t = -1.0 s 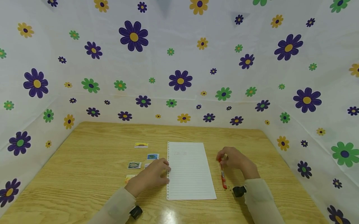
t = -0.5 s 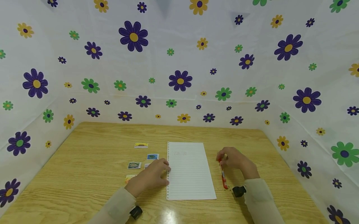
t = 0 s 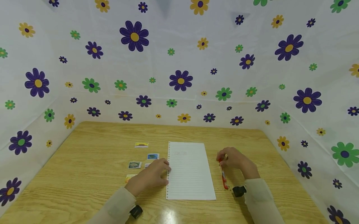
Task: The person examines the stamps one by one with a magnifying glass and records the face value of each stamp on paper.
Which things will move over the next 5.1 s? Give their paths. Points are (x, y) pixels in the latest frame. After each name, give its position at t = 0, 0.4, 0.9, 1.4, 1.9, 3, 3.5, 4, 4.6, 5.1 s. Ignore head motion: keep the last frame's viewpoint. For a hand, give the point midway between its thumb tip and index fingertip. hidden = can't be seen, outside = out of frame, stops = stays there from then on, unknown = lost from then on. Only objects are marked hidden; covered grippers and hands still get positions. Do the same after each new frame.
left hand: (172, 175) (171, 173) (152, 157) (139, 160) (135, 162) stops
right hand: (218, 162) (218, 160) (224, 154) (234, 154) (241, 156) (246, 160) (246, 160) (245, 159) (242, 157) (241, 155)

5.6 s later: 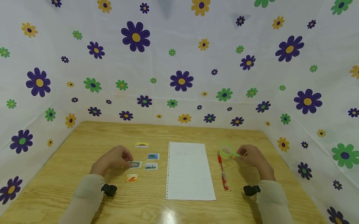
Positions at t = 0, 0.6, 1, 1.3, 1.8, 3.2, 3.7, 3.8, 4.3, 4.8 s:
green magnifying glass: (233, 154) (227, 152) (217, 151) (208, 152) (194, 152) (166, 157) (158, 160) (156, 161) (151, 161) (148, 164)
right hand: (237, 155) (231, 153) (221, 152) (213, 153) (200, 152) (175, 156) (166, 158) (164, 158) (159, 160) (158, 162)

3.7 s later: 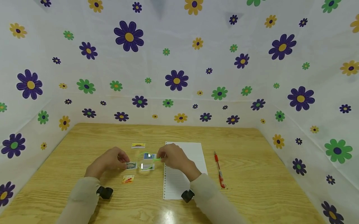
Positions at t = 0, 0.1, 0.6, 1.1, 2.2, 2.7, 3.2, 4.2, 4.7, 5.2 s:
green magnifying glass: (154, 161) (153, 161) (147, 162) (144, 164) (143, 165) (143, 165) (143, 165) (157, 159) (182, 152) (202, 149)
right hand: (162, 158) (161, 159) (156, 161) (154, 162) (153, 163) (152, 163) (153, 163) (165, 158) (188, 153) (207, 151)

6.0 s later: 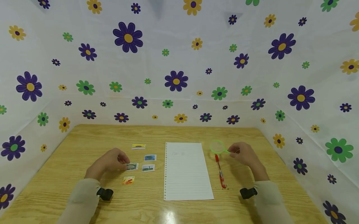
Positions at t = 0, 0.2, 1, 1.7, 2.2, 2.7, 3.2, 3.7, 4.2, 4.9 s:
green magnifying glass: (224, 151) (228, 151) (240, 156) (246, 157) stops
left hand: (131, 165) (131, 165) (130, 165) (131, 165) (131, 165) (130, 165) (131, 165) (139, 158) (163, 162) (171, 172)
right hand: (228, 152) (233, 153) (244, 157) (250, 158) (251, 159) (250, 160) (248, 154) (229, 154) (219, 155) (216, 158)

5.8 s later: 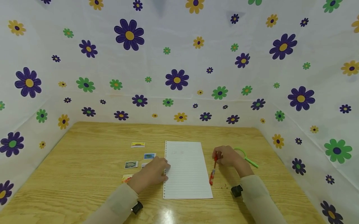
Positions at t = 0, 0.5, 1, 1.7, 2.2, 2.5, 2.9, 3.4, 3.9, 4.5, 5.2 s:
red pen: (214, 169) (214, 169) (212, 147) (212, 139) (206, 141) stops
right hand: (216, 159) (216, 158) (216, 147) (203, 145) (195, 147) stops

